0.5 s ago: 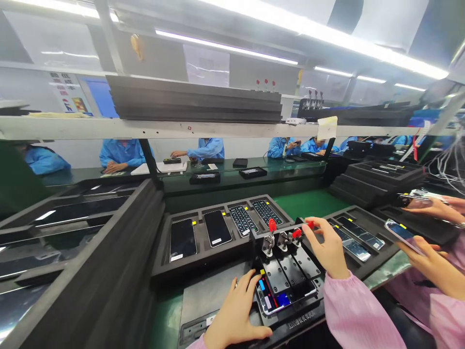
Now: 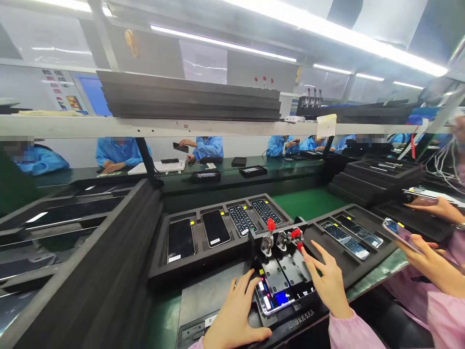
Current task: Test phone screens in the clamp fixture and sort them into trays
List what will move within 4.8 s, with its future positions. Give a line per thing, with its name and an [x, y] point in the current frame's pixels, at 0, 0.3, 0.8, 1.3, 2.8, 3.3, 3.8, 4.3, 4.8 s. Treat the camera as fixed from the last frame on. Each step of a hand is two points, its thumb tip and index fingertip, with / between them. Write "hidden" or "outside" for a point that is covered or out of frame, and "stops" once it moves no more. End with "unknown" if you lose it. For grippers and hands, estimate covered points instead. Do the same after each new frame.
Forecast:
smartphone with yellow tag: [280, 296] [282, 296] [282, 296] [282, 296] [282, 296] [246, 307] [203, 327] [201, 328] [196, 330]
black sliding phone holder: [285, 313] [286, 313] [285, 314] [285, 314] [286, 314] [251, 328] outside outside [226, 301]
red-handled toggle clamp lever: [300, 246] [301, 247] [301, 246] [301, 246] [301, 247] [313, 233] stops
left hand: [271, 340]/[263, 281] [271, 339]/[262, 275] [269, 337]/[262, 275] [270, 337]/[262, 275] [269, 336]/[262, 275] [229, 335]/[221, 286] [153, 341]/[148, 320] stops
right hand: [307, 261]/[302, 251] [306, 253]/[306, 251] [299, 249]/[299, 259] stops

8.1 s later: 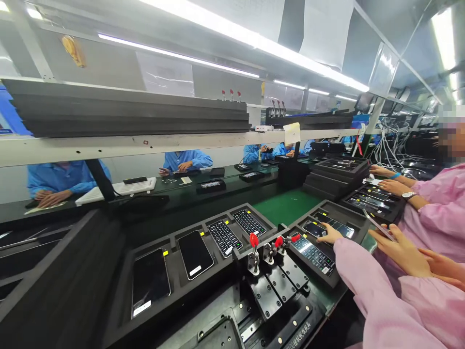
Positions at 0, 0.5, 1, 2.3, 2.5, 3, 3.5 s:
smartphone with yellow tag: [317, 230] [311, 209] outside outside outside outside outside
black sliding phone holder: [222, 339] [222, 339] [222, 339] [222, 339] [222, 339] [222, 339] outside
right hand: [322, 236]/[324, 224] [310, 217]/[319, 203] outside/[188, 329] [236, 343]/[226, 326] [235, 343]/[225, 331] [244, 347]/[231, 332] [278, 319]/[265, 313]

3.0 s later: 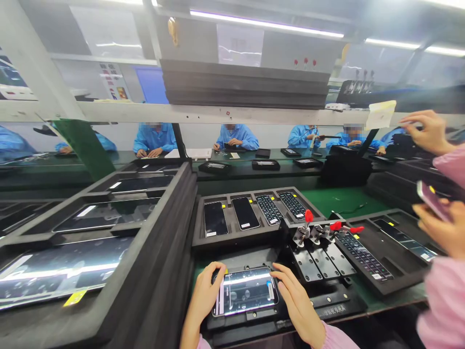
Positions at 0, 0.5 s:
smartphone with yellow tag: [246, 292] [260, 289]
black sliding phone holder: [248, 316] [264, 311]
left hand: [225, 266]/[228, 271] [239, 273]/[241, 283]
right hand: [282, 286]/[272, 273] [324, 278]/[314, 269]

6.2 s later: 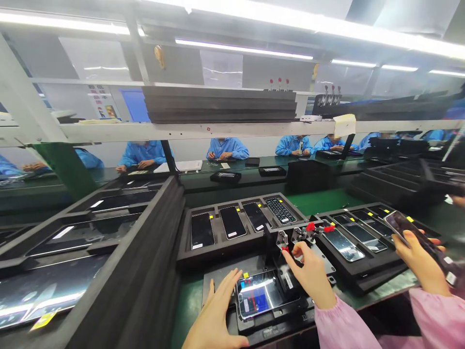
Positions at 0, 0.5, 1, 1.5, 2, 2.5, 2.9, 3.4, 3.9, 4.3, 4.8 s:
smartphone with yellow tag: [267, 293] [265, 295] [280, 291] [275, 291] [275, 294] [276, 294] [276, 293] [276, 293] [276, 294] [280, 293] [297, 291]
black sliding phone holder: [271, 315] [270, 317] [285, 311] [280, 312] [280, 315] [281, 315] [281, 315] [281, 314] [281, 315] [285, 313] [301, 307]
red-handled toggle clamp lever: [286, 250] [297, 244] [288, 221] stops
red-handled toggle clamp lever: [311, 228] [311, 228] [311, 226] [301, 248] [301, 248] [302, 248] [302, 247] [301, 248] [302, 248] [311, 229] [311, 229]
left hand: [240, 344]/[240, 274] [245, 339]/[244, 274] [271, 338]/[263, 276] [268, 338]/[261, 282] [265, 335]/[258, 270] [264, 331]/[259, 269] [263, 331]/[258, 269] [266, 333]/[258, 270] [266, 332]/[258, 270] [271, 336]/[262, 277] [289, 328]/[277, 275]
right hand: [288, 253]/[296, 255] [291, 249]/[298, 249] [308, 229]/[306, 220] [309, 261]/[305, 252] [298, 250]/[302, 253] [299, 250]/[303, 258] [298, 250]/[303, 257] [299, 252]/[302, 254] [300, 251]/[301, 254] [323, 251]/[318, 260] [332, 236]/[327, 231]

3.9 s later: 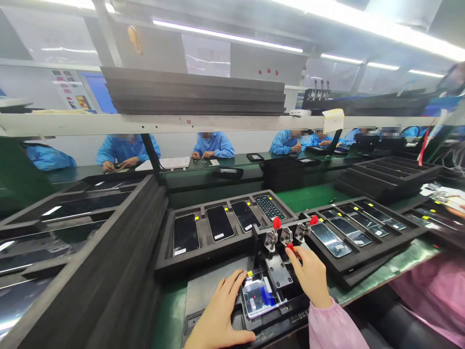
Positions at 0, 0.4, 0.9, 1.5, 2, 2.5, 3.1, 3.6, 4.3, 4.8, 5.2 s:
smartphone with yellow tag: [265, 294] [272, 293] [291, 290] [287, 289] [286, 290] [286, 290] [287, 290] [283, 291] [279, 291] [253, 299] [231, 306]
black sliding phone holder: [270, 315] [276, 314] [294, 307] [291, 306] [291, 306] [291, 307] [291, 307] [288, 308] [283, 309] [257, 321] [234, 332]
red-handled toggle clamp lever: [291, 248] [300, 228] stops
red-handled toggle clamp lever: [314, 220] [314, 220] [318, 229] [305, 243] [306, 243] [306, 243] [305, 243] [305, 243] [319, 230] stops
left hand: [253, 342]/[246, 274] [258, 346]/[250, 282] [277, 335]/[265, 278] [274, 329]/[265, 270] [274, 328]/[265, 268] unknown
right hand: [289, 252]/[290, 254] [312, 252]/[306, 261] [321, 236]/[316, 230] [313, 255]/[313, 245] [301, 248]/[301, 255] [301, 248]/[302, 256] [301, 248]/[302, 255] [301, 250]/[301, 254] [340, 258]/[328, 261] unknown

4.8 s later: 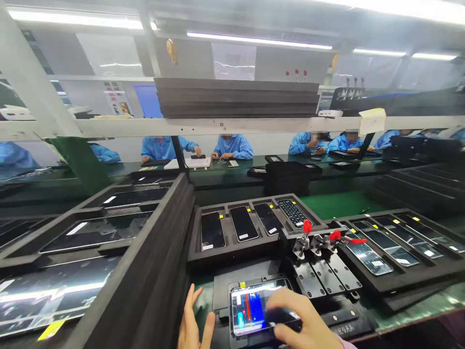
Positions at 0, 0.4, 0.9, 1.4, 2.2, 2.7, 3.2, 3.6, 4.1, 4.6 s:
smartphone with yellow tag: [281, 303] [258, 306] [247, 310] [243, 310] [240, 315] [240, 315] [240, 315] [240, 315] [243, 316] [246, 312]
black sliding phone holder: [286, 327] [261, 332] [250, 339] [245, 341] stops
left hand: [206, 308]/[192, 286] [218, 311]/[211, 293] [204, 318]/[206, 300] [190, 329]/[186, 306] [189, 336]/[187, 309] [192, 333]/[188, 308] [191, 335]/[188, 309] [192, 334]/[189, 309] [219, 286]/[223, 289] [217, 294]/[225, 299]

